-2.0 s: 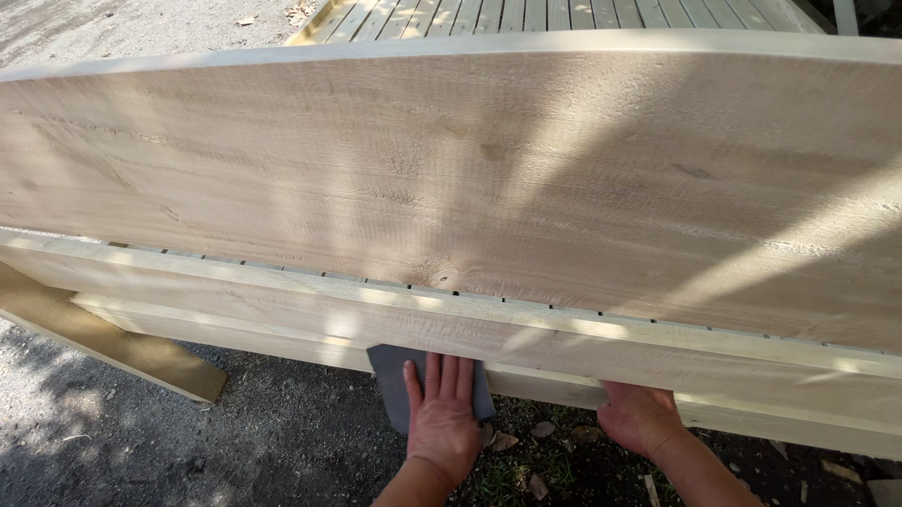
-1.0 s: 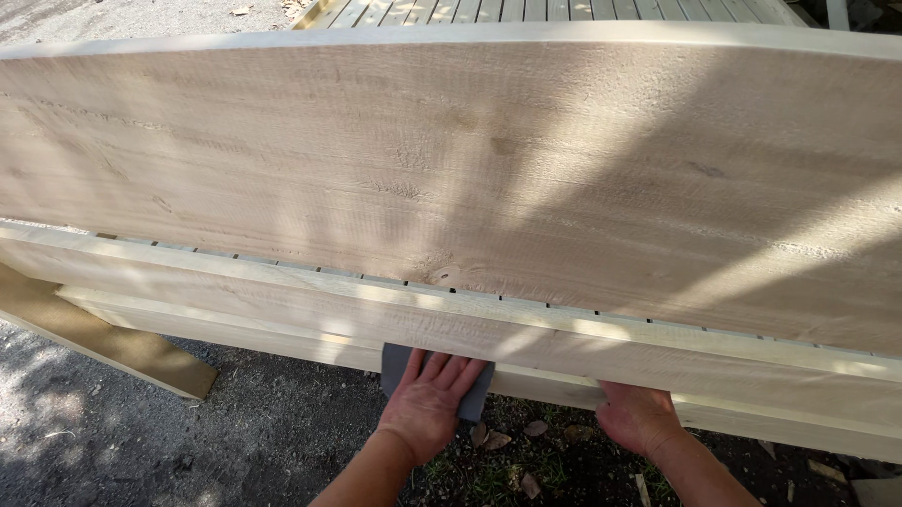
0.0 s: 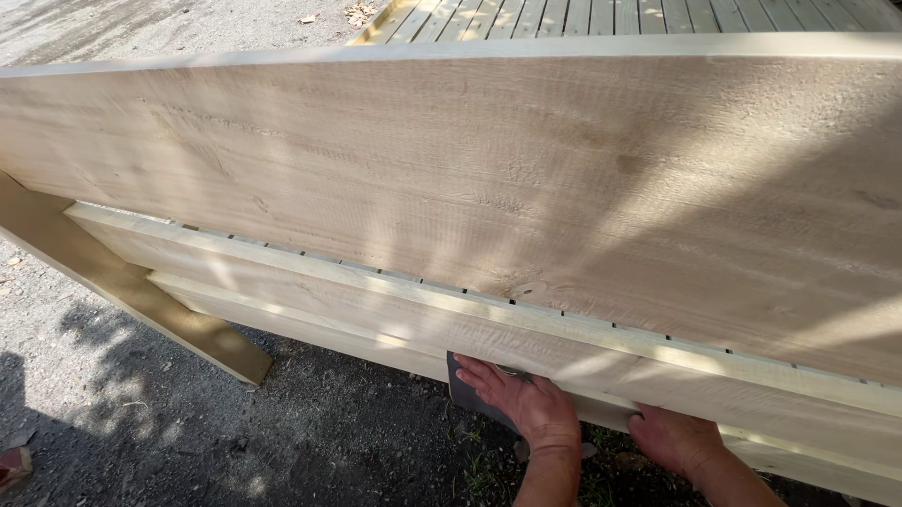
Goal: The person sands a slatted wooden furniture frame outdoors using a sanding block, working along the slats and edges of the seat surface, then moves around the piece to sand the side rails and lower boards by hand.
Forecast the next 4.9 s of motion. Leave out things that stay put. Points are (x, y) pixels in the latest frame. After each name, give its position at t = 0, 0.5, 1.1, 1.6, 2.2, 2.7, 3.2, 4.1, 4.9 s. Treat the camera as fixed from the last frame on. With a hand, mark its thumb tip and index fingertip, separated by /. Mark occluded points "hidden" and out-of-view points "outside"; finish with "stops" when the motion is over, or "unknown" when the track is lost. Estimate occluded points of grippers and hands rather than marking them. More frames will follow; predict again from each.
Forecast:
dark gray sandpaper sheet: (489, 393) (485, 381) (569, 407) (522, 397) (533, 395) (342, 345) (600, 447) outside (669, 449)
left hand: (530, 373)/(470, 351) (503, 373)/(450, 374) (514, 385)/(533, 372) (469, 377)/(491, 365) (489, 376)/(495, 366) (300, 329)/(324, 320) (567, 413)/(586, 401) (733, 471)/(749, 452) (702, 451)/(781, 377)
right hand: (633, 423)/(641, 402) (634, 423)/(642, 412) (634, 423)/(644, 408) (634, 423)/(642, 417) (629, 420)/(634, 407) (630, 422)/(638, 420) (663, 477)/(661, 395) outside/(781, 488) (671, 434)/(643, 405)

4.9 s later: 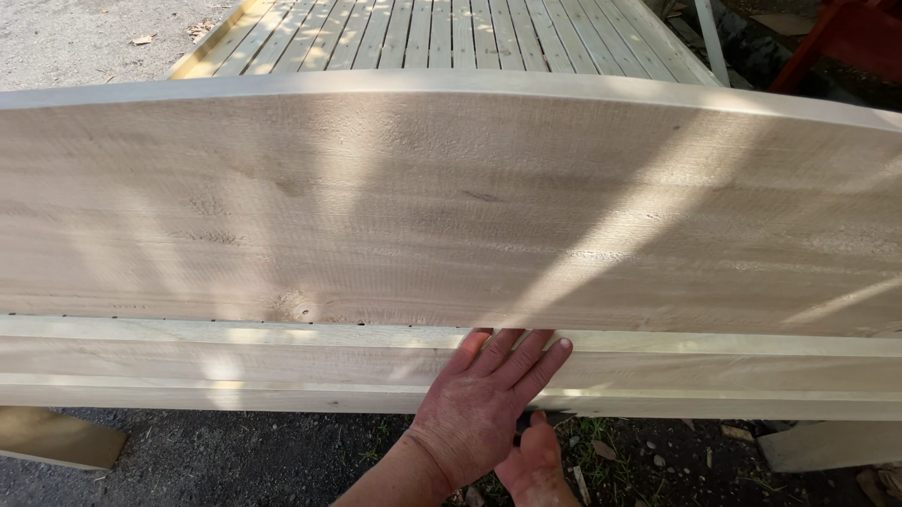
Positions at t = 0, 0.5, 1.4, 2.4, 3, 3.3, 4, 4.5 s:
dark gray sandpaper sheet: (540, 418) (484, 417) hidden (414, 408) (476, 400) (509, 395) (640, 411) (576, 399)
left hand: (523, 416)/(565, 337) (510, 371)/(487, 337) (523, 370)/(503, 324) (409, 366)/(399, 325) (418, 364)/(410, 321) (417, 363)/(411, 310) (404, 362)/(397, 321) (404, 368)/(395, 312)
right hand: (539, 405)/(516, 384) (518, 402)/(505, 382) (493, 405)/(490, 371) (451, 381)/(434, 365) (440, 369)/(413, 344) (563, 375)/(524, 358) (587, 394)/(622, 375) (527, 421)/(535, 370)

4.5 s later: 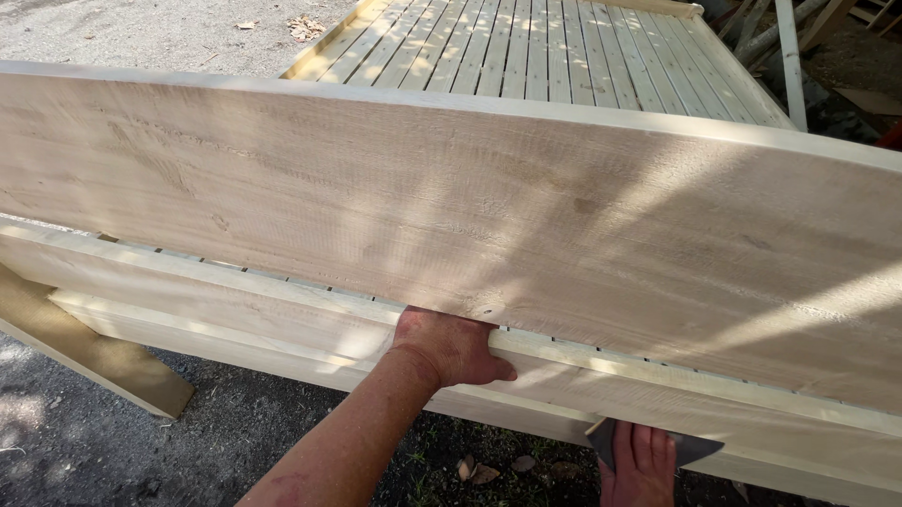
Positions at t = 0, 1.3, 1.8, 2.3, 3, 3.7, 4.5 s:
dark gray sandpaper sheet: (645, 446) (573, 439) (559, 430) (462, 415) (469, 423) (548, 431) (575, 433)
left hand: (511, 384)/(497, 327) (496, 385)/(482, 317) (502, 386)/(491, 315) (501, 386)/(490, 317) (503, 390)/(493, 316) (501, 388)/(493, 317) (421, 358)/(392, 303)
right hand: (588, 458)/(607, 408) (572, 459)/(552, 422) (561, 472)/(534, 429) (483, 442)/(448, 408) (488, 447)/(453, 408) (553, 469)/(524, 428) (572, 458)/(547, 425)

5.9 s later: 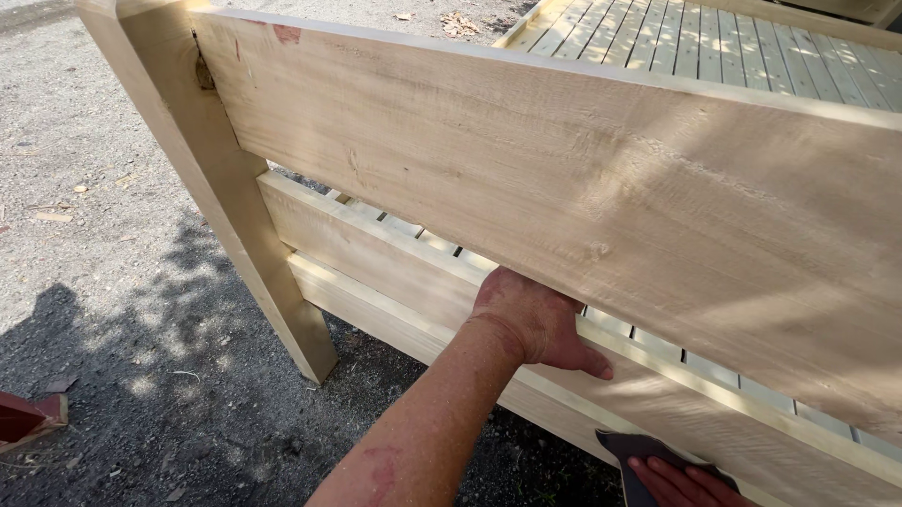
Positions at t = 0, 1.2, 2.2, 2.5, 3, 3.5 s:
dark gray sandpaper sheet: (655, 465) (508, 425) (500, 416) (452, 403) (352, 418) (443, 387)
left hand: (604, 387)/(575, 304) (583, 378)/(563, 290) (439, 321)/(414, 250) (413, 375)/(420, 366) (363, 406)/(369, 417) (433, 368)/(455, 379)
right hand: (644, 482)/(614, 449) (509, 434)/(486, 394) (495, 450)/(483, 419) (489, 389)/(468, 376) (495, 417)/(491, 367) (477, 366)/(507, 351)

